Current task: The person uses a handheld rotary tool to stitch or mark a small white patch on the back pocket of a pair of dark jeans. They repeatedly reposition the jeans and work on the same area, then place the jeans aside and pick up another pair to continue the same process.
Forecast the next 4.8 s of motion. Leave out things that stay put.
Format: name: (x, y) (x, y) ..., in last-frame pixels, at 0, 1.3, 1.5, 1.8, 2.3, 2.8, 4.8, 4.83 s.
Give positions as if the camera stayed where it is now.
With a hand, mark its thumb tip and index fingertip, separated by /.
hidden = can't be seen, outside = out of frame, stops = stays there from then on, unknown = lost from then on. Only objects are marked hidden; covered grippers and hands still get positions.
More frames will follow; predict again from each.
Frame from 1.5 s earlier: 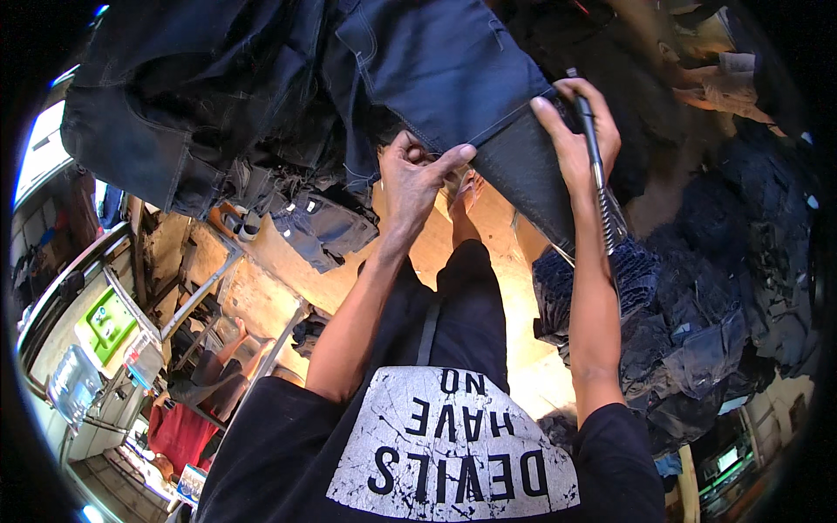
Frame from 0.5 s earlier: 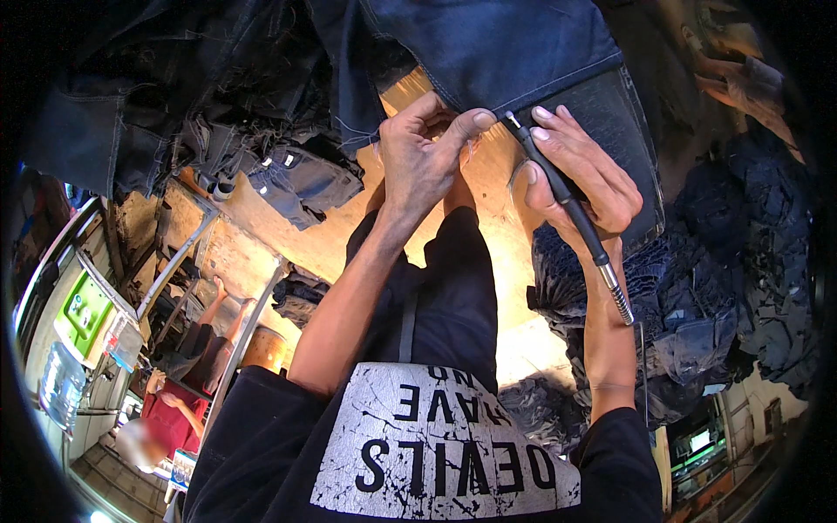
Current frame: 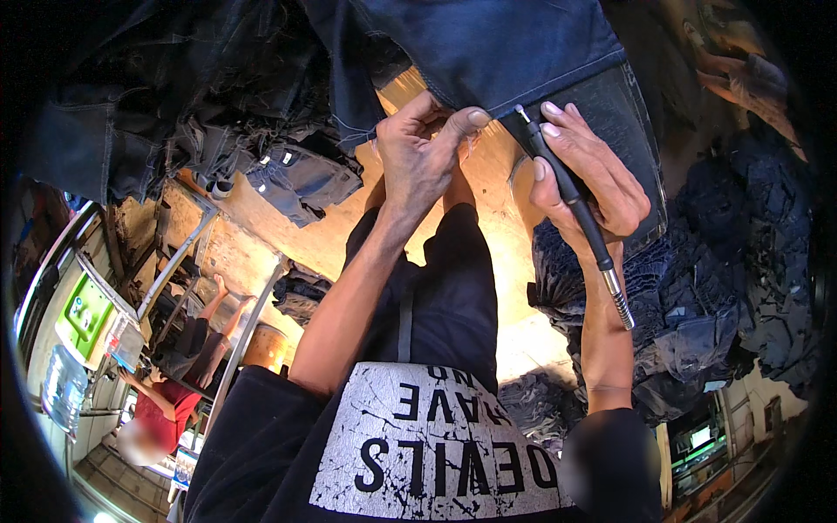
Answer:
black handheld rotary tool: (568, 187) (582, 181) (582, 180) (586, 178) (592, 176) (597, 173) (674, 248) (676, 257)
dark denim shorts: (484, 42) (488, 47) (487, 46) (488, 47) (492, 46) (496, 48) (593, 153) (597, 171)
left hand: (485, 113)/(475, 107) (482, 111)/(477, 97) (485, 106)/(476, 102) (484, 105)/(477, 103) (481, 104)/(479, 99) (478, 107)/(481, 94) (528, 119)/(504, 66) (559, 140)/(538, 93)
right hand: (538, 154)/(545, 128) (563, 155)/(568, 124) (563, 152)/(571, 120) (564, 150)/(575, 118) (572, 145)/(582, 114) (581, 144)/(593, 115) (662, 215)/(670, 215) (671, 221)/(678, 221)

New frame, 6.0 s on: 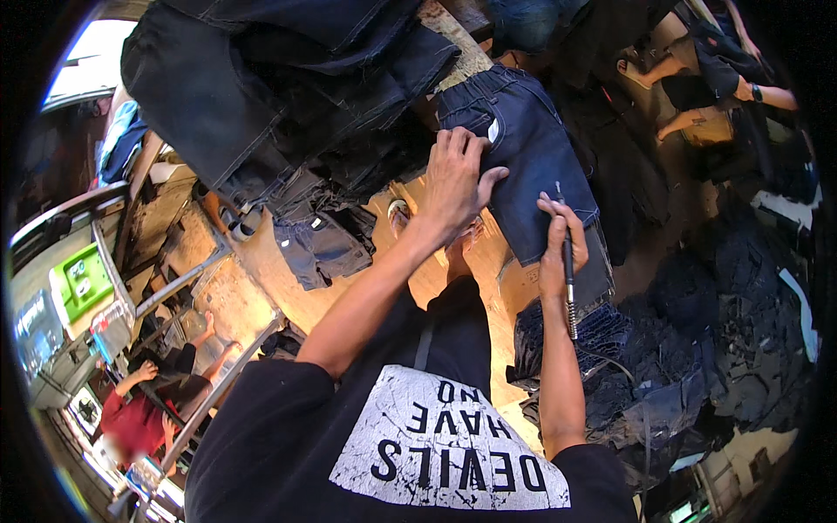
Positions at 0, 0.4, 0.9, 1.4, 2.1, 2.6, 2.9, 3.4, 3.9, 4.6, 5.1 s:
black handheld rotary tool: (568, 248) (539, 194) (519, 203) (517, 203) (524, 198) (528, 194) (530, 191) (532, 189) (531, 180) (579, 242) (573, 253)
dark denim shorts: (526, 154) (525, 147) (520, 142) (517, 143) (521, 142) (519, 139) (519, 138) (519, 135) (516, 133) (506, 126) (510, 140)
left hand: (499, 168)/(485, 137) (495, 170)/(478, 124) (482, 173)/(469, 122) (488, 170)/(465, 125) (485, 175)/(458, 123) (487, 177)/(458, 125) (488, 177)/(459, 128) (490, 178)/(462, 130) (492, 179)/(464, 130) (488, 110)/(473, 54) (533, 215)/(493, 181)
right hand: (553, 216)/(550, 202) (526, 178)/(531, 158) (500, 188)/(506, 171) (501, 189)/(504, 170) (506, 184)/(512, 166) (508, 181)/(517, 163) (511, 179)/(519, 161) (512, 176)/(523, 158) (517, 169)/(526, 150) (571, 222)/(582, 207) (558, 234)/(566, 220)

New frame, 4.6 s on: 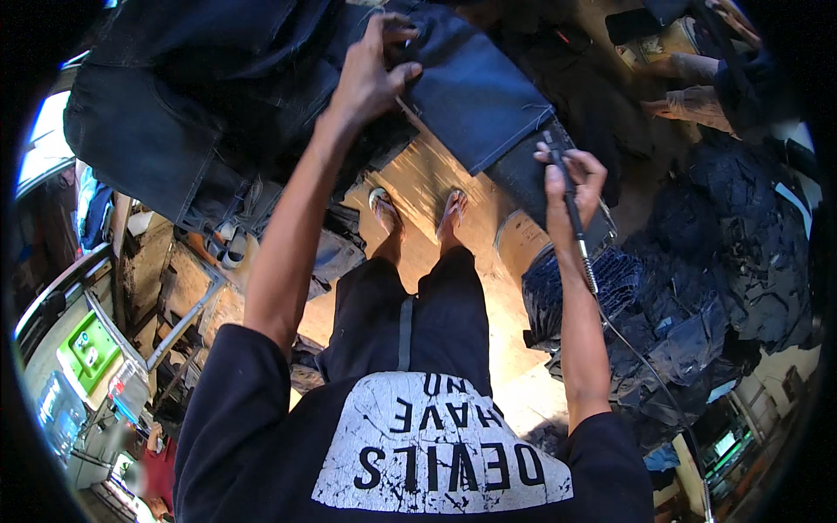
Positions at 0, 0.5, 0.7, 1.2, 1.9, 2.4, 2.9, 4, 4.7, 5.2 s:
black handheld rotary tool: (566, 187) (563, 201) (560, 201) (539, 213) (545, 210) (547, 207) (550, 206) (555, 203) stops
dark denim shorts: (458, 81) (465, 96) (474, 111) (489, 127) stops
left hand: (435, 70)/(404, 16) (511, 169)/(460, 143) (509, 171)/(467, 148) (490, 184)/(472, 175) (488, 184)/(471, 173) (484, 184)/(468, 172) (480, 183)/(468, 172) (478, 177)/(468, 165) (474, 175)/(466, 167) (467, 184)/(465, 179)
right hand: (553, 167)/(562, 149) (543, 183)/(547, 167) (540, 188)/(543, 170) (520, 203)/(519, 186) (524, 198)/(526, 179) (528, 196)/(531, 177) (530, 195)/(534, 175) (534, 192)/(538, 172) (540, 188)/(543, 170) (542, 185)/(546, 169)

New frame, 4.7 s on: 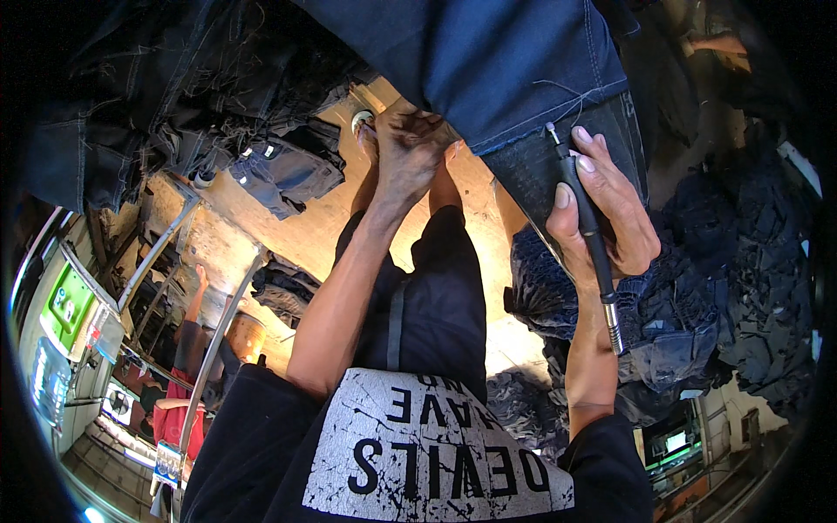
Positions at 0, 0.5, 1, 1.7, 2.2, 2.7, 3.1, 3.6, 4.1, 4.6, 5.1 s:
black handheld rotary tool: (586, 212) (590, 209) (599, 207) (600, 201) (586, 208) (573, 217) (688, 250) (611, 135) (634, 326) (526, 365) (456, 364)
dark denim shorts: (494, 60) (495, 59) (494, 61) (498, 63) (500, 63) (499, 60) outside outside (608, 238) (563, 300) (281, 255)
left hand: (462, 122)/(452, 107) (450, 133)/(445, 127) (442, 137)/(437, 127) (461, 124)/(446, 116) (459, 121)/(446, 121) (467, 120)/(451, 116) (428, 143)/(383, 81) outside (598, 146)/(597, 57) (521, 300)/(528, 277) (290, 274)/(288, 270)
right hand: (565, 182)/(579, 155) (570, 177)/(585, 154) (582, 170)/(598, 148) (587, 171)/(603, 145) (563, 178)/(581, 152) (543, 190)/(558, 161) (685, 217)/(689, 184) (618, 95)/(634, 83) (639, 320)/(650, 322) (529, 346)/(541, 348) (439, 337)/(447, 330)

